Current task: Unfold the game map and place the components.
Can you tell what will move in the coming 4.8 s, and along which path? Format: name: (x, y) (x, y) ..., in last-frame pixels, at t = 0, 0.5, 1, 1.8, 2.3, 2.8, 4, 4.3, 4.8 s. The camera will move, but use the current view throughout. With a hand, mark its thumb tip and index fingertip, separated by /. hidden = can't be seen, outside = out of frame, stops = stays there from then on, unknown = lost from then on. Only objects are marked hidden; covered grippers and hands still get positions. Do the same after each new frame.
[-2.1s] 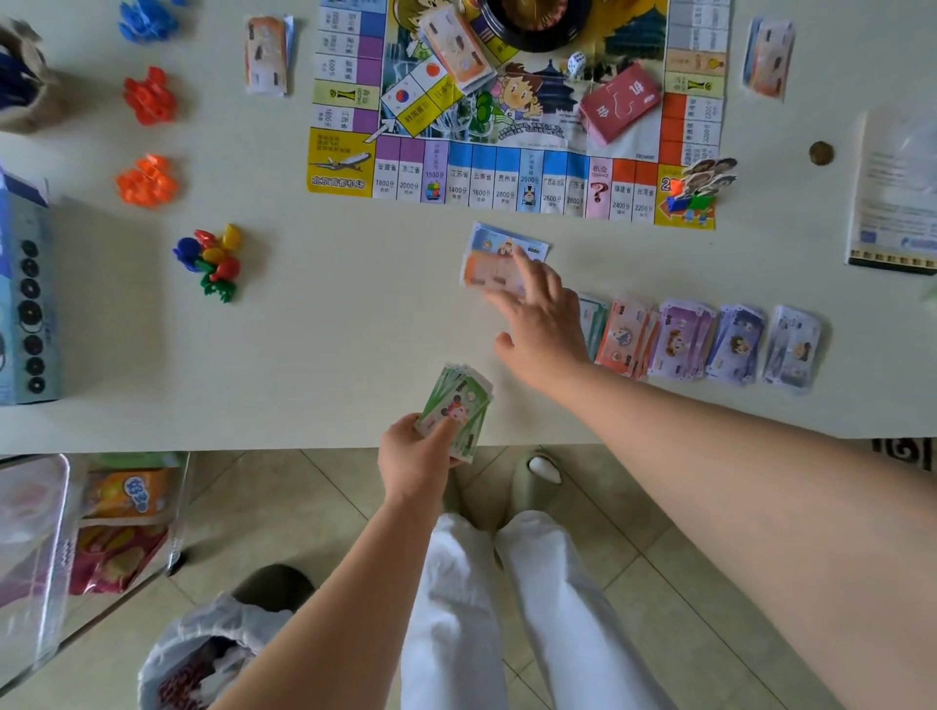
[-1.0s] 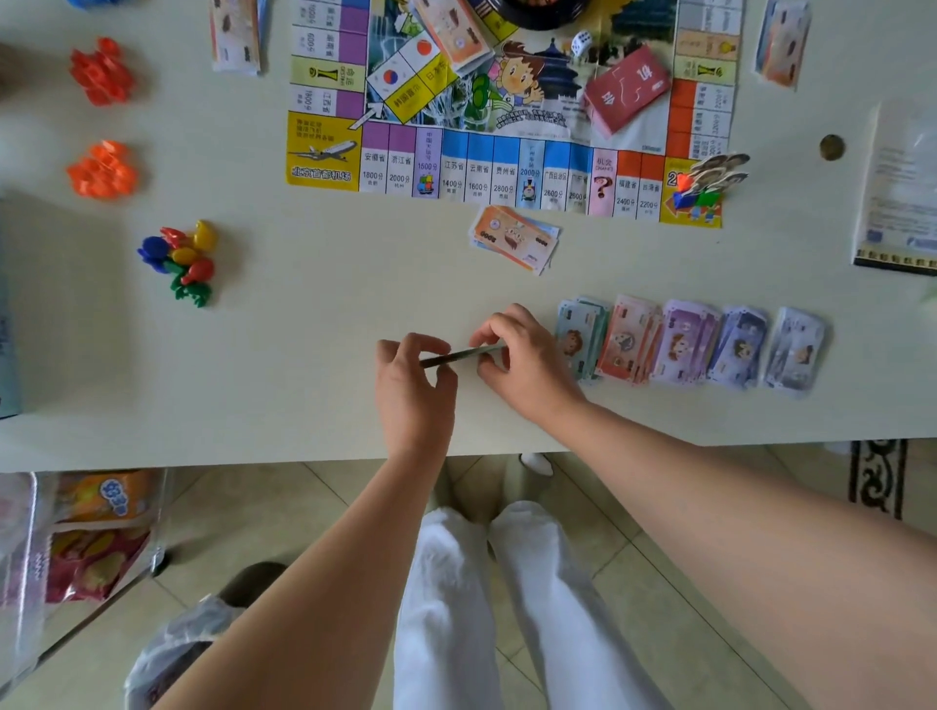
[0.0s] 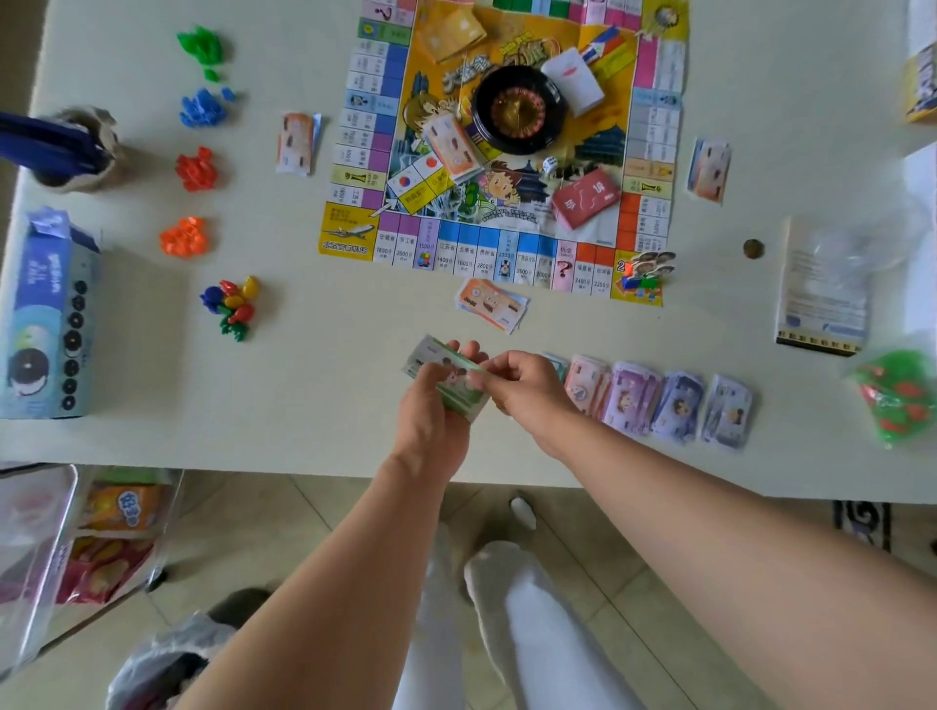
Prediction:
stack of green play money: (445, 373) (439, 326) (413, 307) (239, 178) (297, 140) (392, 52) (616, 48) (669, 86) (661, 120)
green play banknote: hidden (460, 313) (487, 302) stops
green play banknote: hidden hidden hidden hidden hidden (438, 47) outside stops
green play banknote: hidden hidden hidden hidden hidden hidden (637, 36) (712, 143) (711, 169)
left hand: (454, 368)/(461, 345) (449, 325)/(457, 308) (419, 306)/(425, 289) (242, 174)/(244, 155) (307, 130)/(302, 129) (404, 35)/(407, 44) (620, 41)/(628, 46) (675, 79)/(697, 82) (657, 127)/(669, 139)
right hand: (466, 376)/(476, 376) (475, 316)/(483, 318) (499, 303)/(523, 293) (297, 141)/(307, 138) (310, 120)/(318, 120) (456, 34)/(461, 32) (638, 45)/(641, 51) (720, 136)/(720, 145) (691, 70)/(683, 85)

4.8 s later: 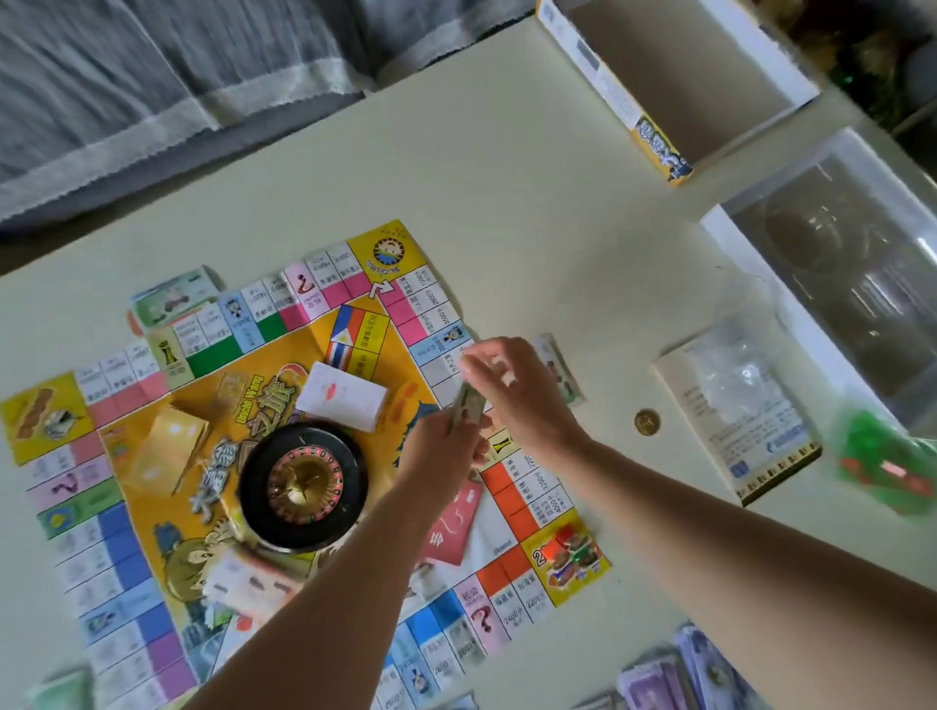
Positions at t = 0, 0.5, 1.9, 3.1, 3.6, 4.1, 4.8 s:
stack of green play money: (468, 405) (320, 571) (262, 573) stops
left hand: (470, 416)/(493, 429) (310, 584)/(303, 587) outside/(299, 665) outside outside outside outside
right hand: (462, 362)/(464, 364) (332, 562)/(334, 563) (338, 672)/(319, 652) outside outside outside outside

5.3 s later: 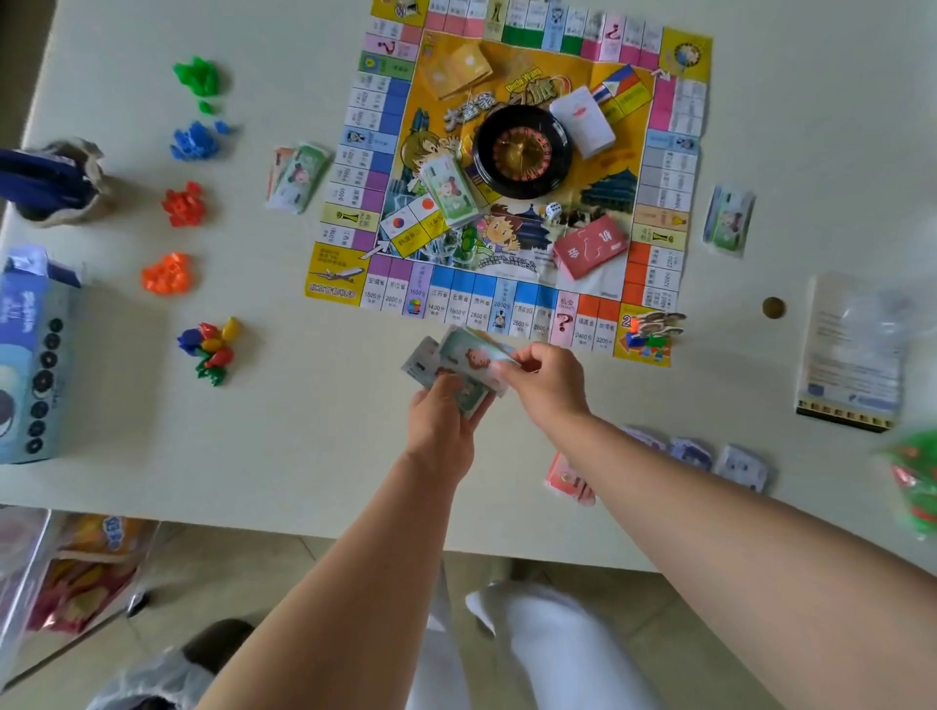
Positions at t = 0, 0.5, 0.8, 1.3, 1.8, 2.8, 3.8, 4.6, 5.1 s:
stack of teal play money: (444, 376) (383, 331) (328, 262) (215, 195) (282, 164) outside (682, 156) (609, 172) (460, 178)
teal play banknote: hidden hidden hidden hidden hidden hidden (715, 193) (728, 215) (728, 215)
left hand: (462, 382)/(466, 366) (399, 344)/(403, 335) (359, 268)/(355, 270) (231, 209)/(241, 197) (309, 172)/(305, 173) outside (687, 157)/(690, 173) (614, 175)/(610, 184) (439, 177)/(439, 142)
right hand: (494, 363)/(506, 367) (484, 341)/(508, 339) (362, 273)/(374, 282) (293, 177)/(307, 178) (300, 148)/(315, 151) outside (749, 186)/(735, 193) (627, 144)/(626, 162) (485, 196)/(492, 195)

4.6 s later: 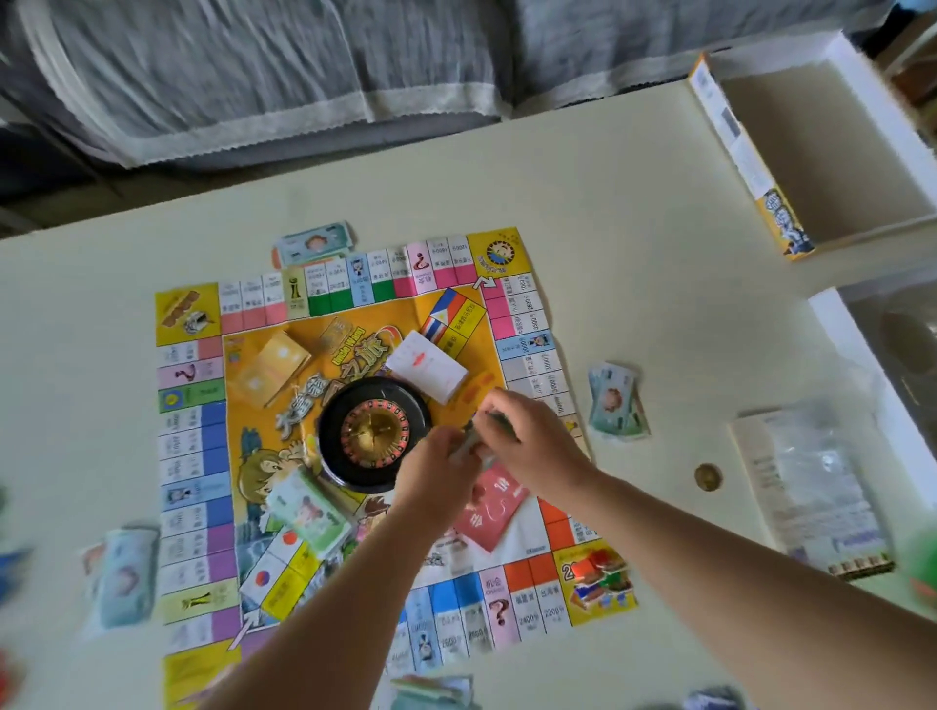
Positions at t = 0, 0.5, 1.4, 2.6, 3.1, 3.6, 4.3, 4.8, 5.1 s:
stack of teal play money: (468, 444) (308, 514) stops
left hand: (476, 443)/(476, 450) (282, 529)/(268, 483) (283, 570)/(310, 548) outside outside outside outside outside outside
right hand: (473, 414)/(481, 429) (344, 524)/(351, 523) (339, 585)/(330, 539) outside outside outside outside outside outside

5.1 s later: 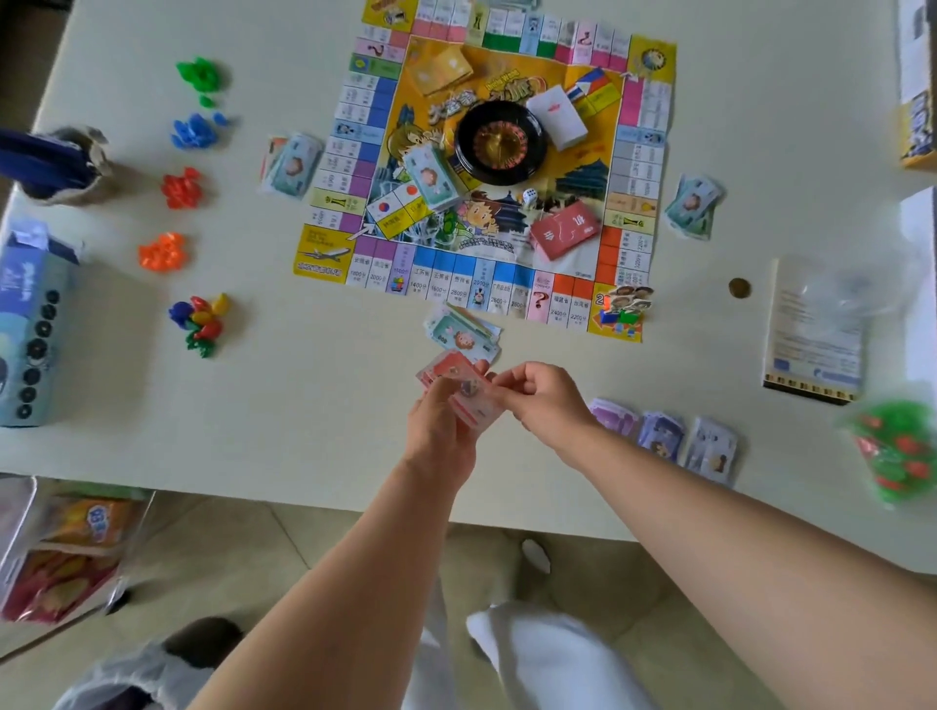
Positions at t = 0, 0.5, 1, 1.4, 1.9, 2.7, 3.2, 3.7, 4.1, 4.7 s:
stack of red play money: (461, 389) (380, 337) (326, 255) (223, 191) (255, 172) (428, 19) outside (594, 65) (662, 126) (619, 153)
red play banknote: hidden hidden hidden hidden hidden (483, 11) outside stops
red play banknote: hidden hidden hidden hidden hidden hidden hidden hidden (685, 179) (690, 205)
left hand: (467, 384)/(476, 366) (384, 330)/(389, 316) (340, 245)/(333, 239) (223, 182)/(227, 165) (267, 153)/(262, 150) (435, 18)/(448, 9) outside (607, 54)/(611, 55) (670, 121)/(688, 123) (635, 137)/(627, 150)
right hand: (483, 387)/(494, 387) (483, 337)/(487, 339) (341, 249)/(355, 251) (288, 163)/(300, 170) (265, 150)/(274, 145) outside/(510, 14) outside (605, 57)/(612, 55) (704, 163)/(703, 168) (636, 108)/(634, 121)

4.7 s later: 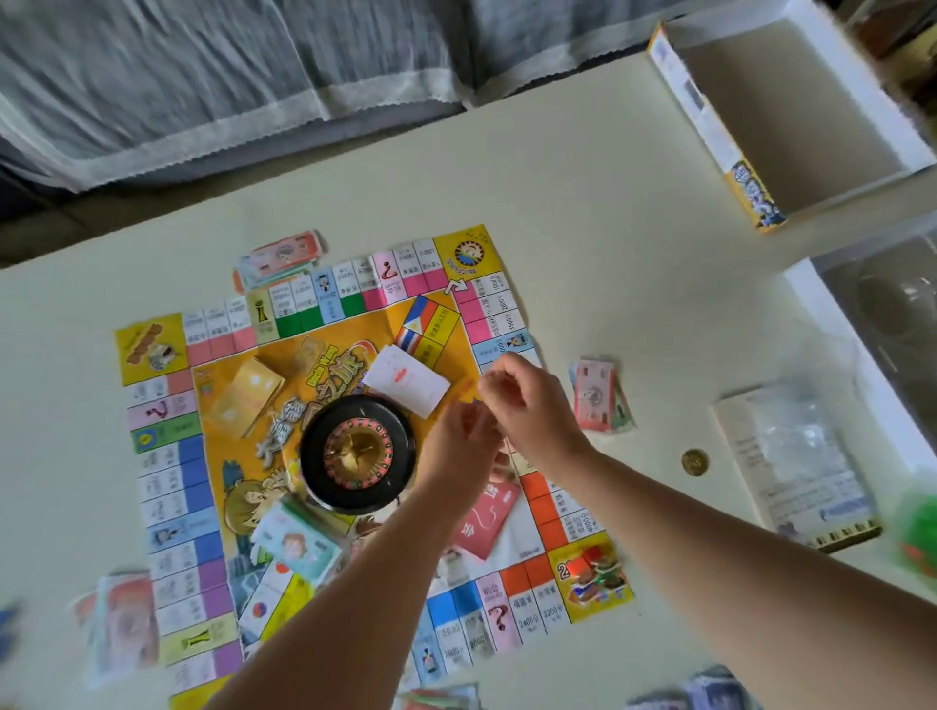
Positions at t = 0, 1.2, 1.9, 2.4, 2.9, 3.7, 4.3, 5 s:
stack of red play money: (490, 432) (291, 540) stops
left hand: (497, 410)/(498, 423) (267, 586)/(288, 523) outside outside outside outside outside outside
right hand: (480, 377)/(486, 393) (317, 583)/(301, 539) outside outside outside outside outside outside

